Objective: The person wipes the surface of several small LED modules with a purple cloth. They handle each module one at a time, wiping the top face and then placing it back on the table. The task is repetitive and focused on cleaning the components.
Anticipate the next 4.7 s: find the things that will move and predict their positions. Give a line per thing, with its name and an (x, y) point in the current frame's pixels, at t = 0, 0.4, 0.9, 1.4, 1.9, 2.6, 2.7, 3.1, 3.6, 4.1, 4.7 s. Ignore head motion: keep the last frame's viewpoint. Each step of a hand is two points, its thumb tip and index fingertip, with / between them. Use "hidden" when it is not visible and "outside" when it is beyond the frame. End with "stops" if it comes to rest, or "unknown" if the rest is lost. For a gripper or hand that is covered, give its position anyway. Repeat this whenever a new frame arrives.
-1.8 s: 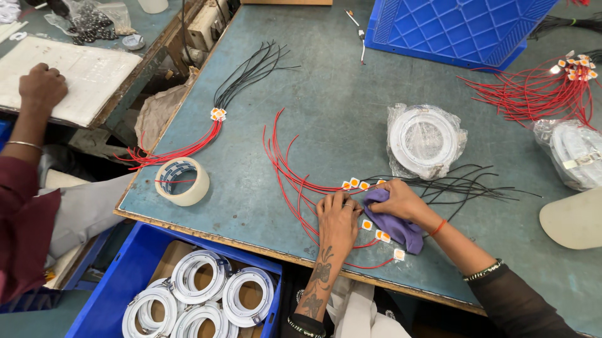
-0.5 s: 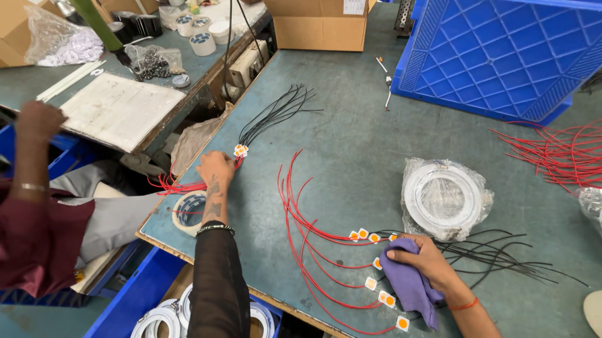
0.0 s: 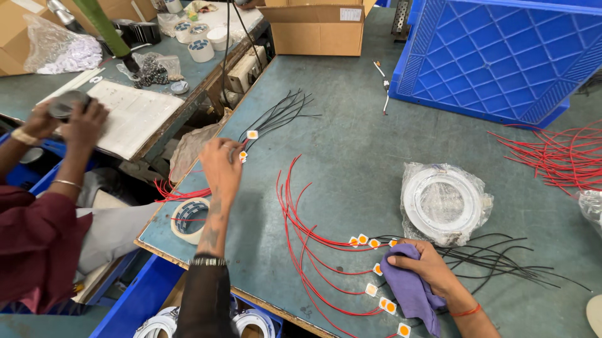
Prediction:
purple cloth: (409, 285) (402, 282) (399, 279) (397, 277) (395, 277) (398, 278) (399, 279) (396, 279) (401, 281) (417, 276) (449, 263)
LED module with red and black wires: (252, 135) (341, 201) (367, 245) (366, 248) (357, 236) (279, 87) (258, 68) (238, 153) (239, 155) hidden hidden
left hand: (241, 146)/(240, 143) (311, 213)/(314, 206) (326, 254)/(333, 244) (327, 256)/(332, 247) (326, 246)/(327, 241) (250, 102)/(250, 95) (231, 79)/(229, 73) (223, 160)/(223, 153) (232, 161)/(231, 161) (292, 208)/(292, 202) (355, 247)/(356, 241)
right hand: (390, 261)/(390, 257) (384, 258)/(384, 253) (382, 255)/(378, 249) (379, 254)/(375, 248) (377, 254)/(375, 247) (378, 254)/(377, 247) (378, 255)/(377, 250) (380, 260)/(379, 256) (383, 263)/(383, 260) (402, 248)/(399, 242) (447, 230)/(447, 230)

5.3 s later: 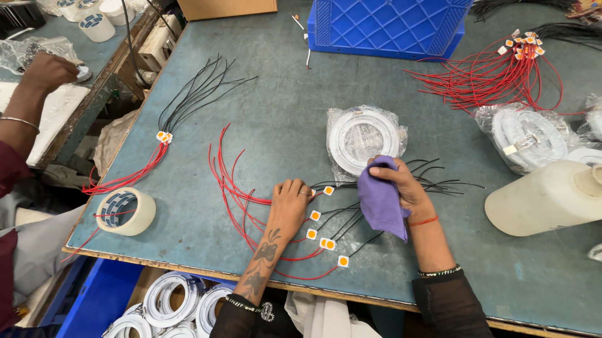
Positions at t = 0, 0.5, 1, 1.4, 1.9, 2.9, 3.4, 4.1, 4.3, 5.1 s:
purple cloth: (381, 199) (372, 206) (376, 207) (367, 211) (361, 216) (367, 216) (367, 216) (364, 214) stops
LED module with red and black wires: (329, 191) (318, 202) (322, 201) (322, 201) hidden hidden hidden hidden hidden hidden
left hand: (311, 197)/(309, 192) (306, 213)/(303, 206) (319, 234)/(319, 227) (312, 210)/(309, 202) (322, 209)/(320, 205) (330, 207)/(327, 204) (330, 205)/(329, 203) (327, 206)/(325, 202) stops
right hand: (374, 170)/(371, 165) (356, 184)/(355, 180) (361, 185)/(360, 180) (347, 191)/(349, 188) (335, 203)/(341, 199) (345, 201)/(347, 197) (346, 201)/(347, 197) (343, 200)/(344, 196) (341, 203)/(343, 198) (338, 201)/(339, 198)

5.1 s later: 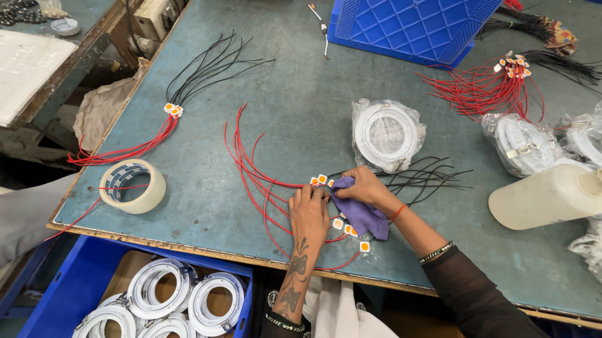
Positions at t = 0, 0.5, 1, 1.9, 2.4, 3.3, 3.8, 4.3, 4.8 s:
purple cloth: (359, 208) (356, 209) (354, 209) (375, 194) (360, 208) (355, 204) (361, 210) (375, 192) (378, 203)
left hand: (326, 198)/(325, 195) (325, 198)/(324, 196) (323, 197)/(322, 195) (322, 194)/(320, 192) (323, 197)/(322, 195) (324, 195)/(323, 193) (326, 198)/(325, 196) (321, 197)/(320, 194) (310, 199)/(311, 198)
right hand: (338, 194)/(339, 191) (336, 193)/(341, 189) (335, 195)/(337, 190) (360, 170)/(358, 169) (339, 191)/(342, 186) (338, 184)/(345, 181) (344, 192)/(347, 188) (368, 166)/(365, 164) (373, 175)/(370, 178)

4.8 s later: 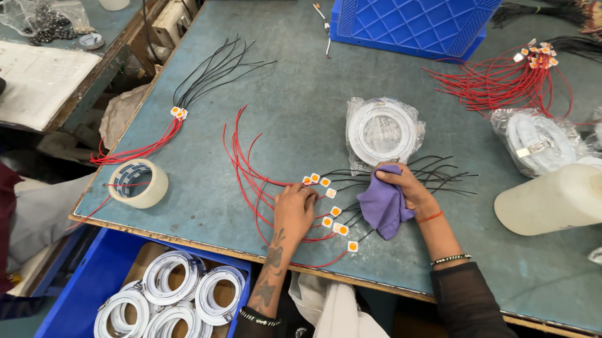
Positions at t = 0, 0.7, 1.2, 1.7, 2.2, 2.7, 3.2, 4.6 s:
left hand: (313, 198)/(314, 196) (307, 270)/(284, 264) (329, 277)/(307, 270) (337, 276)/(318, 268) outside/(428, 337) (301, 197)/(300, 187) (312, 193)/(310, 189) (331, 202)/(328, 200)
right hand: (379, 174)/(376, 177) (380, 176)/(376, 178) (385, 174)/(380, 176) (387, 173)/(381, 175) (389, 171)/(382, 175) (386, 171)/(380, 174) (386, 171)/(381, 174) (351, 193)/(356, 189)

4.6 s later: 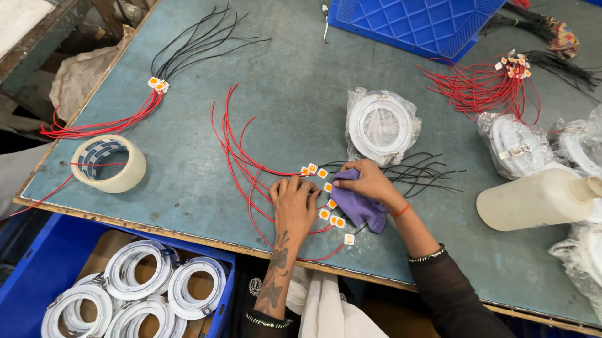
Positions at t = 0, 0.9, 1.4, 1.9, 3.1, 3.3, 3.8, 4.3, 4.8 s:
purple cloth: (358, 201) (359, 203) (358, 206) (357, 210) (346, 197) (350, 200) (350, 203) (348, 199) (345, 200)
LED module with red and black wires: (328, 188) (331, 187) (330, 189) (330, 191) (320, 178) (322, 180) hidden hidden hidden
left hand: (317, 193)/(314, 190) (321, 192)/(317, 189) (320, 194)/(317, 191) (317, 195)/(314, 193) (314, 193)/(314, 179) (315, 196)/(317, 181) (316, 200)/(320, 185) (315, 194)/(318, 179) (313, 196)/(316, 181)
right hand: (336, 185)/(340, 181) (339, 185)/(344, 185) (338, 186)/(346, 186) (337, 192)/(345, 191) (324, 177)/(329, 170) (331, 182)/(334, 178) (333, 183)/(337, 180) (330, 180)/(332, 171) (327, 179)/(331, 167)

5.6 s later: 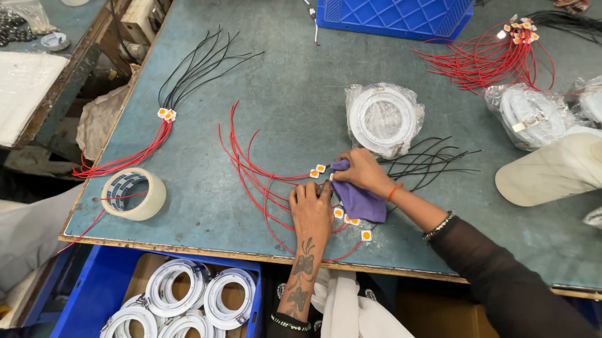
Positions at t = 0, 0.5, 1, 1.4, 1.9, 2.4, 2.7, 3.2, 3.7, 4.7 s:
purple cloth: (357, 195) (375, 188) (365, 189) (375, 188) (359, 202) (369, 212) (386, 206) (354, 195) (349, 209) (373, 214)
left hand: (327, 195)/(327, 181) (327, 193)/(329, 178) (327, 195)/(329, 180) (325, 190)/(321, 173) (335, 179)/(337, 182) (345, 185)/(348, 187) (373, 208)/(367, 201) (326, 183)/(326, 178) (313, 186)/(320, 188) (380, 240)/(387, 223)
right hand: (338, 177)/(340, 163) (353, 175)/(352, 168) (342, 174)/(341, 163) (368, 171)/(364, 167) (360, 189)/(355, 184) (377, 195)/(361, 184) (381, 168)/(373, 172) (351, 183)/(345, 166) (360, 189)/(356, 173) (376, 193)/(373, 195)

